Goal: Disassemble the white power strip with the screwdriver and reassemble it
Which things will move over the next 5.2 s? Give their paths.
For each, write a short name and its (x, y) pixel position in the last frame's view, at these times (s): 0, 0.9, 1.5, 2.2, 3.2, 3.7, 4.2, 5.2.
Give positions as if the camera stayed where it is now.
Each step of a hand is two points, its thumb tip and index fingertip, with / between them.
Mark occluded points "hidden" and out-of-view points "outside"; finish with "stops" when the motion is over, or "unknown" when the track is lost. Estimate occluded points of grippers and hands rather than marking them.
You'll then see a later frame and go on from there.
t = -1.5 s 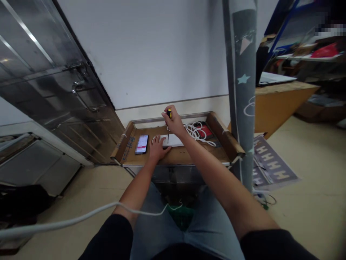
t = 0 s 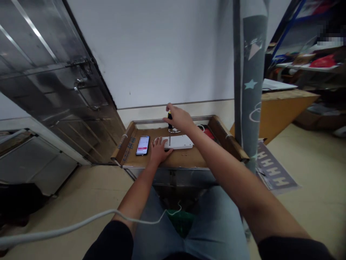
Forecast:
right hand: (162, 119)/(167, 114) (167, 123)/(165, 117) (170, 122)/(166, 117) (171, 122)/(166, 117) (174, 119)/(165, 116) (171, 120)/(169, 116) (161, 121)/(165, 113) (175, 118)/(168, 117)

